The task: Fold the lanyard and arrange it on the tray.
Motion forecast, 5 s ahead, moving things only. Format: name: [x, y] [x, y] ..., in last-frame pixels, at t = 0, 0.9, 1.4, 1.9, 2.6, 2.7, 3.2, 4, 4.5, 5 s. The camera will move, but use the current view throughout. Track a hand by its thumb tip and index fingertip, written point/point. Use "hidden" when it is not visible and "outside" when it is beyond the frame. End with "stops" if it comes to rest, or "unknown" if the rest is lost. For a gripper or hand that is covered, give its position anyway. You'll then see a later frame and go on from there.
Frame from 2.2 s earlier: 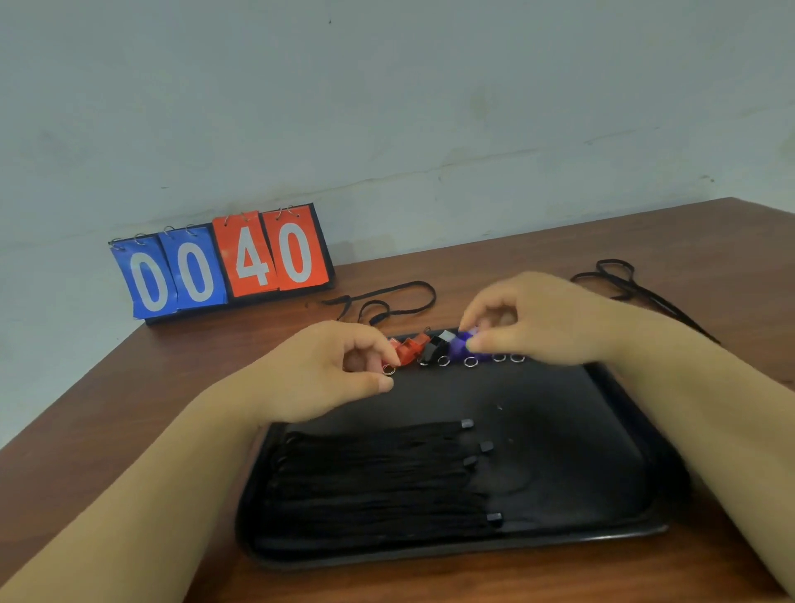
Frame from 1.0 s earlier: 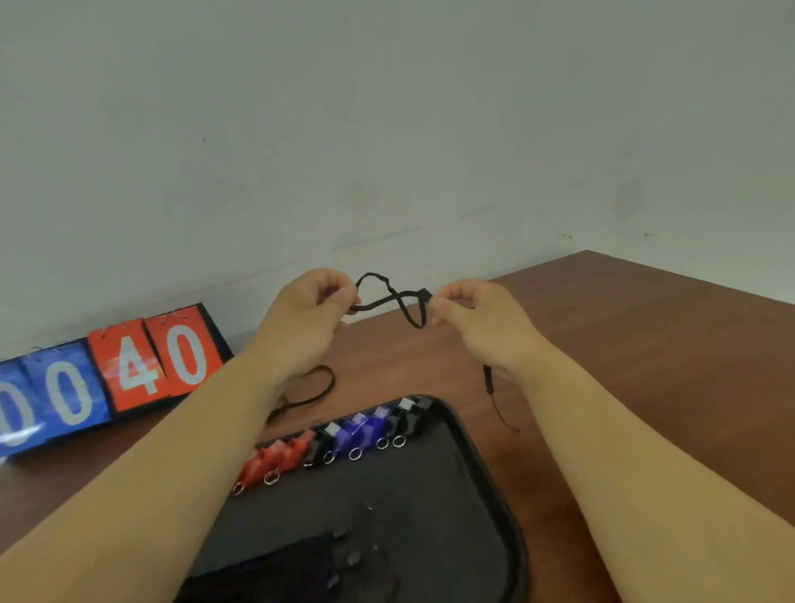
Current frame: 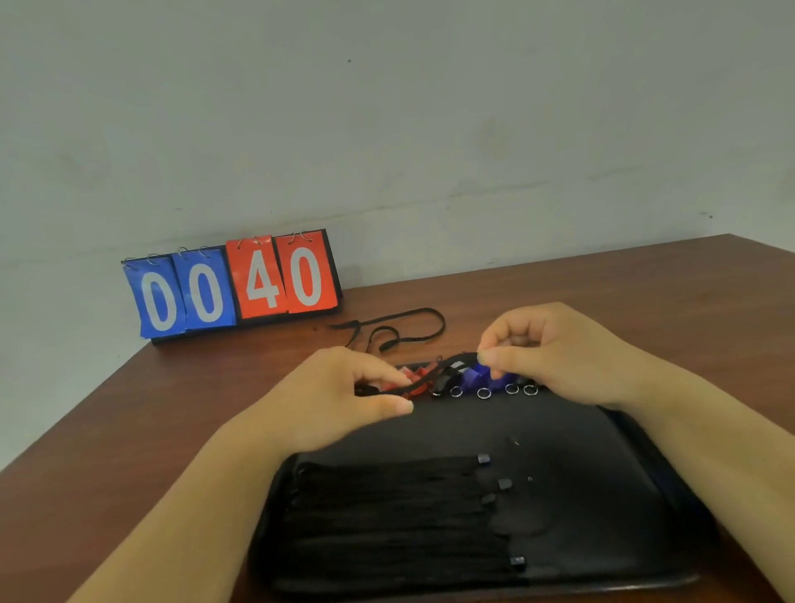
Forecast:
black lanyard: [429, 377] [401, 308] [393, 308] [394, 292] [360, 325] [360, 329] [369, 371] [436, 387] [448, 385] [405, 364]
left hand: [410, 404]/[419, 393] [330, 307]/[335, 337] [310, 301]/[327, 308] [282, 297]/[288, 316] [235, 316]/[236, 306] [238, 324]/[234, 313] [259, 303]/[271, 299] [423, 374]/[426, 381] [435, 385]/[439, 390] [351, 359]/[355, 353]
right hand: [481, 354]/[481, 360] [504, 308]/[489, 301] [497, 310]/[495, 304] [528, 290]/[530, 284] [510, 333]/[508, 330] [510, 336]/[509, 332] [499, 345]/[498, 343] [467, 385]/[457, 359] [459, 390]/[451, 375] [476, 373]/[487, 377]

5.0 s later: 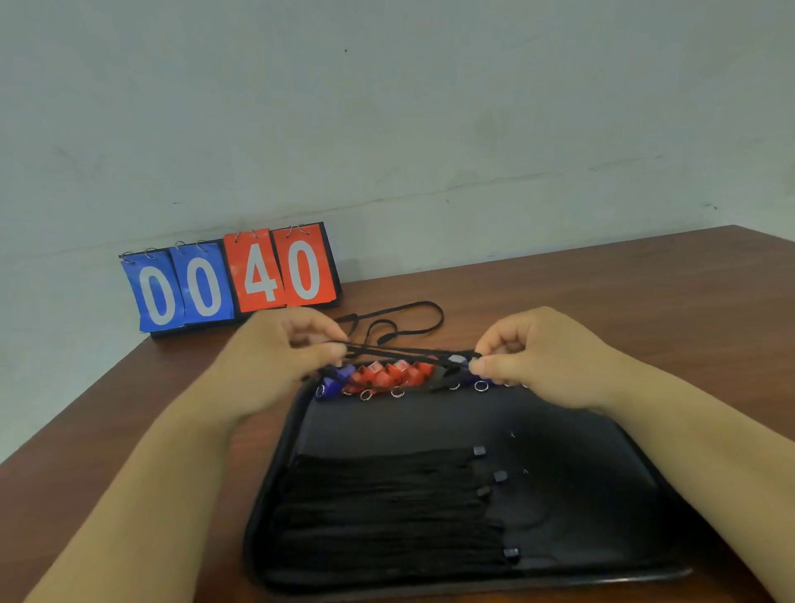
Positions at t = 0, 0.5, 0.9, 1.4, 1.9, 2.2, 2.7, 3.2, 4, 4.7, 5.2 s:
black lanyard: [400, 356] [391, 434] [389, 429] [397, 440] [389, 439] [389, 439] [389, 439] [389, 439] hidden hidden hidden
black lanyard: [391, 320] [391, 320] [391, 320] [391, 320] [391, 320] [391, 320] [377, 325] [358, 258] [367, 303] [316, 214] [287, 273]
left hand: [345, 351]/[349, 345] [324, 439]/[327, 439] [338, 404]/[345, 403] [359, 428]/[362, 435] [357, 426]/[366, 424] [336, 356]/[343, 346] [340, 351]/[344, 351] [257, 226]/[272, 235] [308, 211]/[332, 195] [154, 165]/[145, 202] [107, 295]/[116, 302]
right hand: [471, 365]/[482, 369] [460, 427]/[465, 427] [460, 406]/[454, 395] [461, 424]/[457, 431] [458, 418]/[453, 415] [435, 358]/[432, 355] [417, 334]/[421, 334] [439, 225]/[437, 236] [377, 125]/[385, 153] [450, 213]/[464, 217] [476, 252]/[482, 249]

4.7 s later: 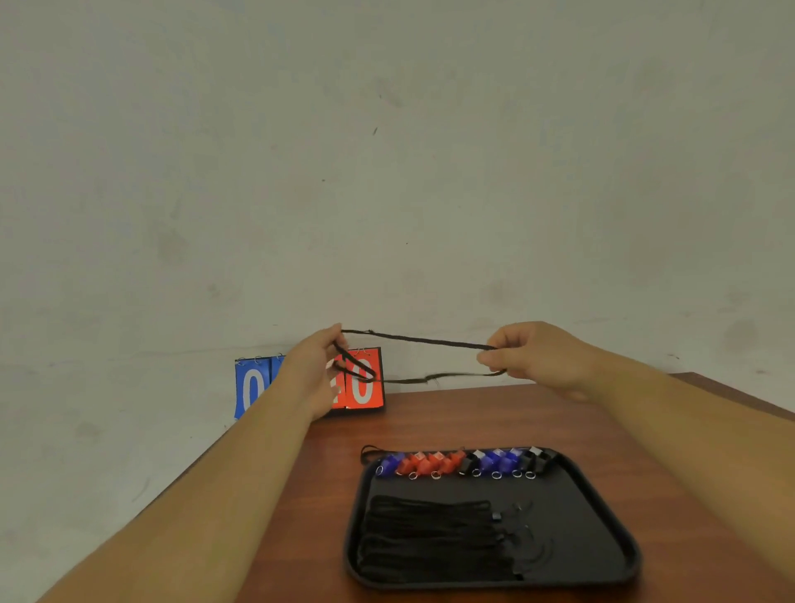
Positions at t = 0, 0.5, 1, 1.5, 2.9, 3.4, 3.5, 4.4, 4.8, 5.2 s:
black lanyard: [416, 354] [388, 382] [373, 385] [373, 380] [424, 455] [420, 400] [416, 392] [431, 442] [429, 492] [427, 501]
left hand: [342, 326]/[341, 344] [276, 386]/[286, 391] [249, 392]/[258, 389] [258, 374]/[258, 369] [418, 389]/[397, 378] [396, 392]/[390, 378] [375, 391]/[371, 377] [374, 440]/[380, 443] [380, 481]/[381, 486] [375, 489]/[379, 500]
right hand: [479, 359]/[486, 362] [491, 378]/[495, 377] [482, 381]/[482, 380] [481, 379]/[481, 378] [432, 395]/[432, 379] [456, 372]/[471, 369] [465, 366]/[484, 366] [489, 440]/[491, 446] [478, 485]/[479, 493] [481, 491]/[482, 504]

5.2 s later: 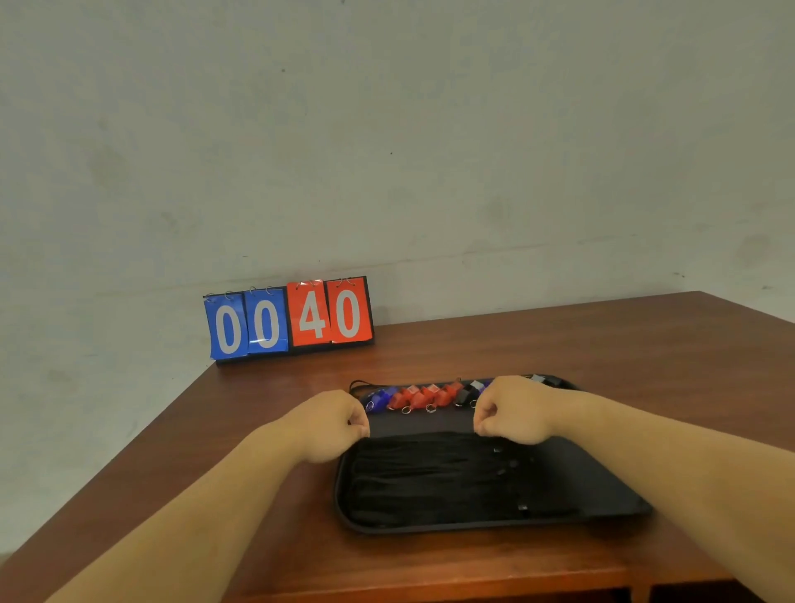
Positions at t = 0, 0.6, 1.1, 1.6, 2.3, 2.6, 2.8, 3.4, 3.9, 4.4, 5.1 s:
black lanyard: [363, 385] [363, 385] [386, 384] [401, 319] [458, 305] [470, 301] [484, 299] [398, 246] [373, 296] [395, 276] [382, 297]
left hand: [366, 428]/[370, 438] [360, 386]/[358, 392] [361, 384]/[362, 389] [346, 289]/[353, 296] [457, 273]/[453, 251] [508, 273]/[504, 263] [514, 275]/[521, 259] [394, 227]/[386, 261] [394, 202]/[351, 233] [394, 182]/[371, 216] [331, 179]/[326, 223]
right hand: [482, 425]/[482, 437] [435, 375]/[439, 380] [458, 379]/[456, 382] [466, 296]/[464, 297] [457, 200]/[446, 188] [469, 174]/[455, 164] [476, 176]/[461, 163] [534, 291]/[516, 283] [449, 336]/[428, 313] [403, 325]/[403, 344] [385, 366]/[393, 387]

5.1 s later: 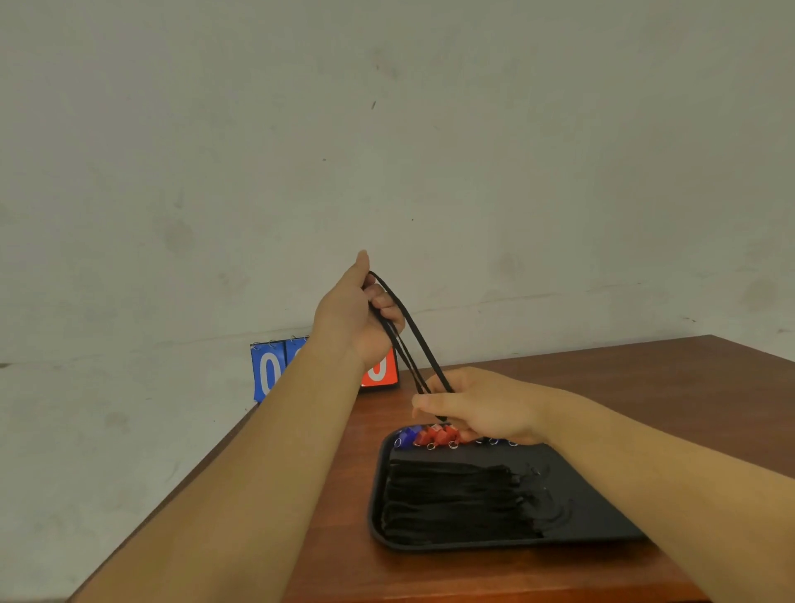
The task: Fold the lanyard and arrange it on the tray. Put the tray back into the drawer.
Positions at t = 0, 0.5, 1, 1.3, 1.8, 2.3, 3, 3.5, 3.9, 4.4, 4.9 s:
black lanyard: [410, 342] [420, 384] [435, 443] [435, 453] [441, 467] [459, 464] [459, 464] hidden hidden hidden hidden
black plastic tray: [503, 481] [503, 481] [503, 481] [503, 481] [503, 481] [503, 481] [496, 483] [478, 552] outside outside outside
left hand: [371, 255]/[368, 288] [373, 360]/[375, 375] [399, 432]/[391, 437] [403, 445]/[398, 447] [402, 450]/[398, 468] [409, 458]/[411, 469] [419, 466]/[405, 441] [360, 523]/[348, 488] outside outside outside
right hand: [413, 397]/[419, 415] [453, 386]/[487, 403] [467, 428]/[489, 450] [464, 442]/[472, 449] [482, 452]/[486, 465] [506, 446]/[505, 449] [573, 474]/[581, 442] [563, 530]/[567, 481] outside outside outside

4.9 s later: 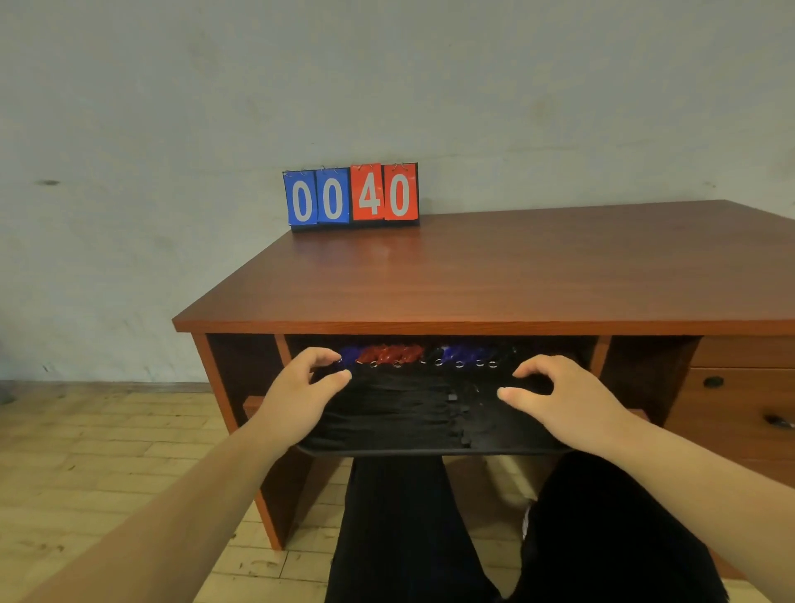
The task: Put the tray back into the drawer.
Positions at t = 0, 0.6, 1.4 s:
black plastic tray: [426, 398] [433, 393] [428, 367]
left hand: [346, 370]/[343, 354] [361, 449]/[362, 372] [370, 383]/[340, 352]
right hand: [498, 389]/[510, 373] [505, 452]/[500, 383] [484, 394]/[496, 367]

